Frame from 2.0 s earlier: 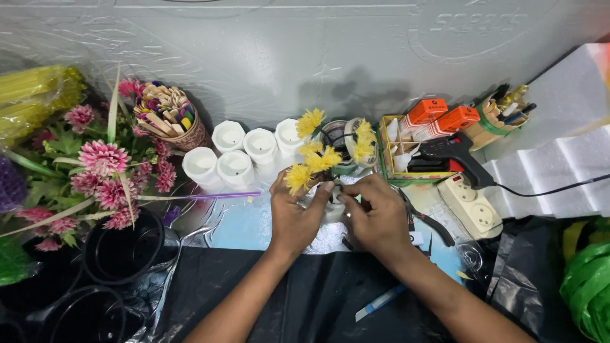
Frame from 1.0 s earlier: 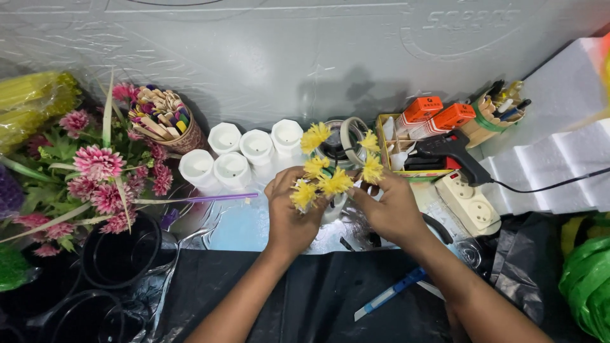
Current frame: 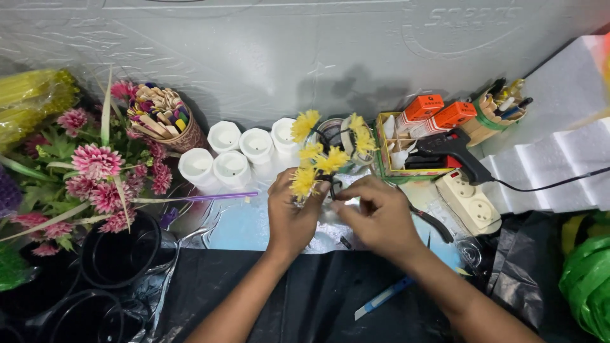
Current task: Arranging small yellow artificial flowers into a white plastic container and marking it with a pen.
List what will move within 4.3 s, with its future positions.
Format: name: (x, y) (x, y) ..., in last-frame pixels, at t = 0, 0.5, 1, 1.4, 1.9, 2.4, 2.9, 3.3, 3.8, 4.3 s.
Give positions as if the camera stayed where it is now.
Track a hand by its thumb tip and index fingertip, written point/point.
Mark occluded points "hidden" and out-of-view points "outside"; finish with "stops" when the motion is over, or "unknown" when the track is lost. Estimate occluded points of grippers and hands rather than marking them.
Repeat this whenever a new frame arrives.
yellow artificial flower bunch: (330, 155) (327, 159) (330, 162) (332, 162) (329, 161) (330, 162) (323, 166) (328, 167) (331, 165) (329, 161)
left hand: (326, 181)/(326, 184) (329, 184)/(327, 181) (328, 186)/(327, 186) (330, 186)/(329, 184) (328, 183)/(321, 180) (330, 184)/(321, 183) (327, 188)/(313, 183) (328, 187)/(318, 183) (329, 187)/(323, 183) (329, 184)/(318, 182)
right hand: (338, 207)/(336, 198) (334, 198)/(332, 189) (334, 196)/(332, 190) (334, 197)/(330, 191) (330, 197)/(329, 191) (333, 197)/(327, 192) (335, 197)/(332, 190) (335, 197)/(334, 190) (336, 195)/(334, 191) (348, 186)/(347, 170)

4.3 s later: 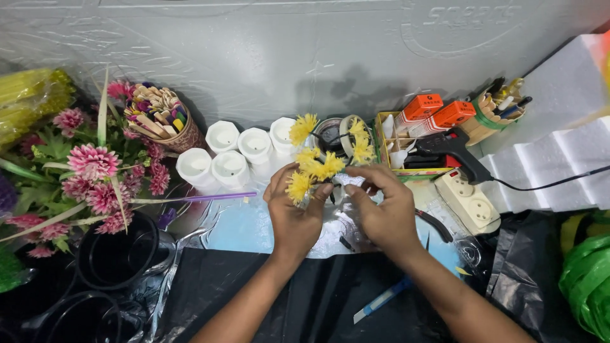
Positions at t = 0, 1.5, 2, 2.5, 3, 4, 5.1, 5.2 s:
left hand: (328, 183)/(317, 181) (304, 187)/(313, 188) (311, 188)/(317, 189) (311, 188)/(318, 189) (302, 193)/(319, 180) (310, 197)/(315, 190) (311, 199)/(317, 195) (314, 199)/(317, 197)
right hand: (347, 186)/(346, 169) (334, 197)/(338, 184) (332, 199)/(339, 186) (335, 197)/(329, 173) (331, 194)/(325, 171) (332, 197)/(334, 187) (340, 187)/(341, 190) (336, 188)/(336, 186)

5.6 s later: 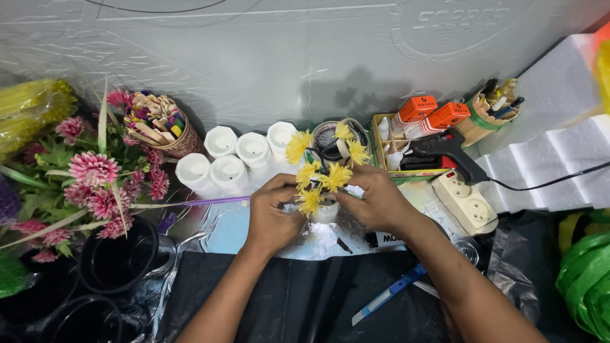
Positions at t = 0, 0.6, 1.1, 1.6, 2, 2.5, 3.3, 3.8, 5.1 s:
yellow artificial flower bunch: (328, 169) (329, 172) (324, 141) (331, 135) (329, 133) (329, 133) (337, 143) (337, 144) (330, 170)
left hand: (313, 202)/(308, 203) (296, 204)/(299, 189) (325, 204)/(318, 173) (338, 222)/(318, 169) (338, 221)/(319, 171) (339, 220)/(319, 172) (341, 224)/(321, 175) (341, 223)/(322, 175) (329, 224)/(315, 176)
right hand: (336, 194)/(333, 191) (317, 219)/(341, 185) (316, 207)/(332, 176) (323, 205)/(331, 175) (338, 179)/(336, 167) (338, 178)/(333, 170) (339, 170)/(336, 167) (334, 171)/(334, 171) (332, 198)/(331, 186)

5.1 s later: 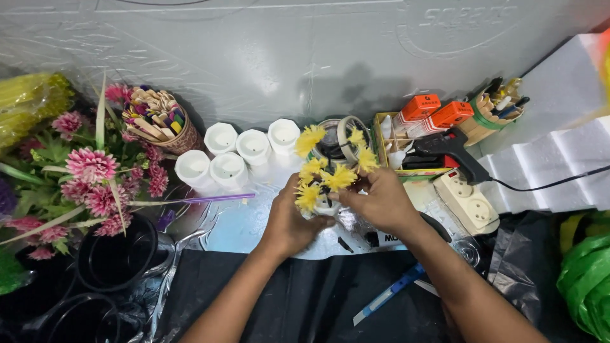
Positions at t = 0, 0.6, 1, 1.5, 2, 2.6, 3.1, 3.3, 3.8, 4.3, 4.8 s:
left hand: (331, 223)/(317, 174) (328, 218)/(311, 175) (329, 217)/(315, 186) (330, 216)/(316, 185) (334, 216)/(317, 184) (304, 199)/(311, 188) (296, 205)/(312, 195) (300, 201)/(313, 195) (299, 199)/(312, 188) (307, 199)/(311, 184) (306, 198)/(313, 183)
right hand: (335, 197)/(333, 185) (329, 194)/(333, 198) (332, 194)/(337, 198) (334, 195)/(341, 200) (335, 195)/(330, 186) (330, 193)/(331, 186) (329, 191)/(327, 185) (327, 191)/(326, 183) (327, 191)/(325, 182) (326, 192)/(327, 185) (324, 189)/(324, 188)

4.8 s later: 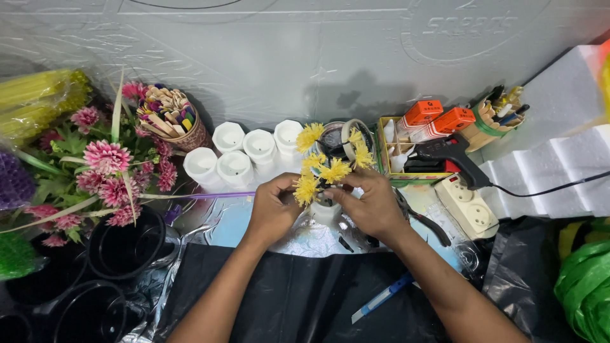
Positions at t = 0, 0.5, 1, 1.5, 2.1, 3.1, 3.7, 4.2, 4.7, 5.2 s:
yellow artificial flower bunch: (331, 165) (330, 164) (330, 165) (347, 146) (339, 155) (345, 153) (342, 168) (338, 172) (344, 160) (345, 153)
left hand: (309, 196)/(317, 183) (326, 216)/(323, 182) (329, 213)/(328, 187) (303, 179)/(313, 181) (314, 197)/(317, 200) (317, 193)/(321, 205) (313, 192)/(321, 200) (318, 205)/(326, 201) (319, 201)/(326, 196) (324, 195)/(326, 208)
right hand: (327, 189)/(327, 187) (327, 189)/(328, 184) (326, 186)/(324, 182) (337, 177)/(341, 174) (333, 186)/(336, 184) (332, 181)/(345, 195) (331, 187)/(345, 205) (333, 191)/(350, 208) (342, 185)/(352, 196) (339, 186)/(341, 180)

